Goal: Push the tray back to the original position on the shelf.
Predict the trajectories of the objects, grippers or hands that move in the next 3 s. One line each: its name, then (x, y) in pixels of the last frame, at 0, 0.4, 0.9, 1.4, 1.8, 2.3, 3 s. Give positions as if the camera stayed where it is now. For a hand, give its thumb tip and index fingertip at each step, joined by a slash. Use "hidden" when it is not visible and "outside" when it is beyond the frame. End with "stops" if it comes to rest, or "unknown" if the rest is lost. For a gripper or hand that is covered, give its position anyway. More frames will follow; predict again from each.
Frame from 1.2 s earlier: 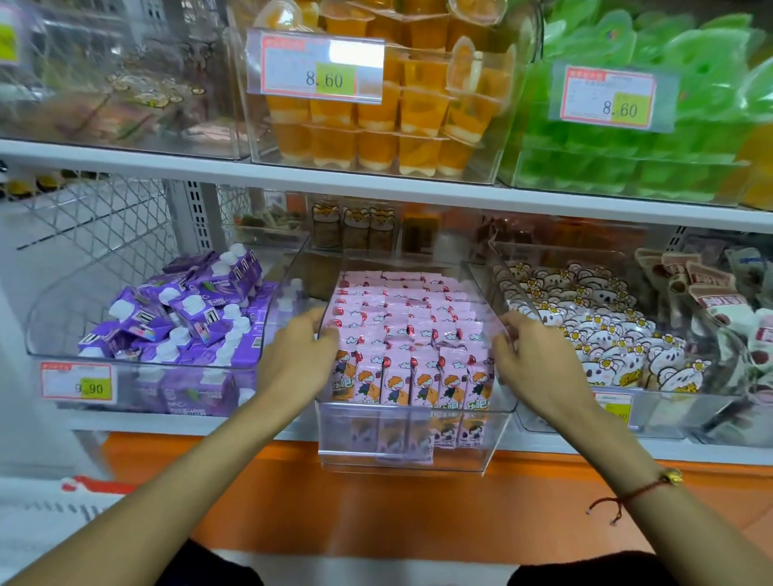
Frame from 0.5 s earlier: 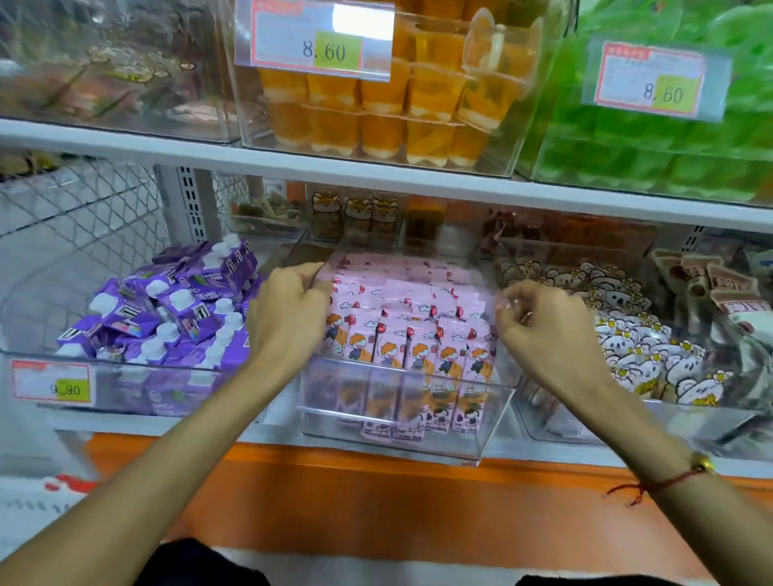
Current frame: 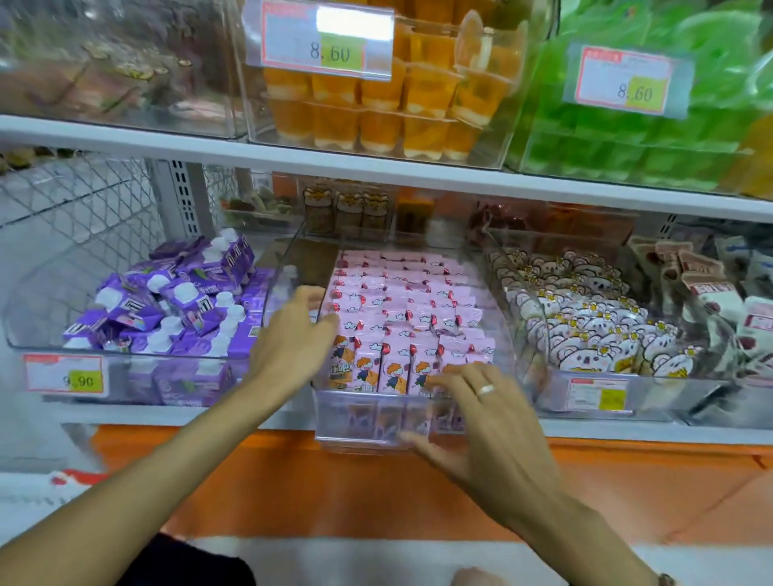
clear plastic tray of pink snack packs: (402, 344) (408, 340) (409, 298) (404, 311) stops
left hand: (337, 315)/(335, 292) (335, 306)/(357, 296) (340, 264)/(356, 260) (342, 292)/(359, 267) (337, 306)/(352, 275) (448, 327)/(448, 310) (431, 302)/(436, 287)
right hand: (405, 425)/(429, 385) (436, 424)/(444, 405) (434, 350)/(443, 334) (426, 381)/(428, 368) (432, 372)/(420, 358) (469, 336)/(461, 325) (472, 323)/(457, 297)

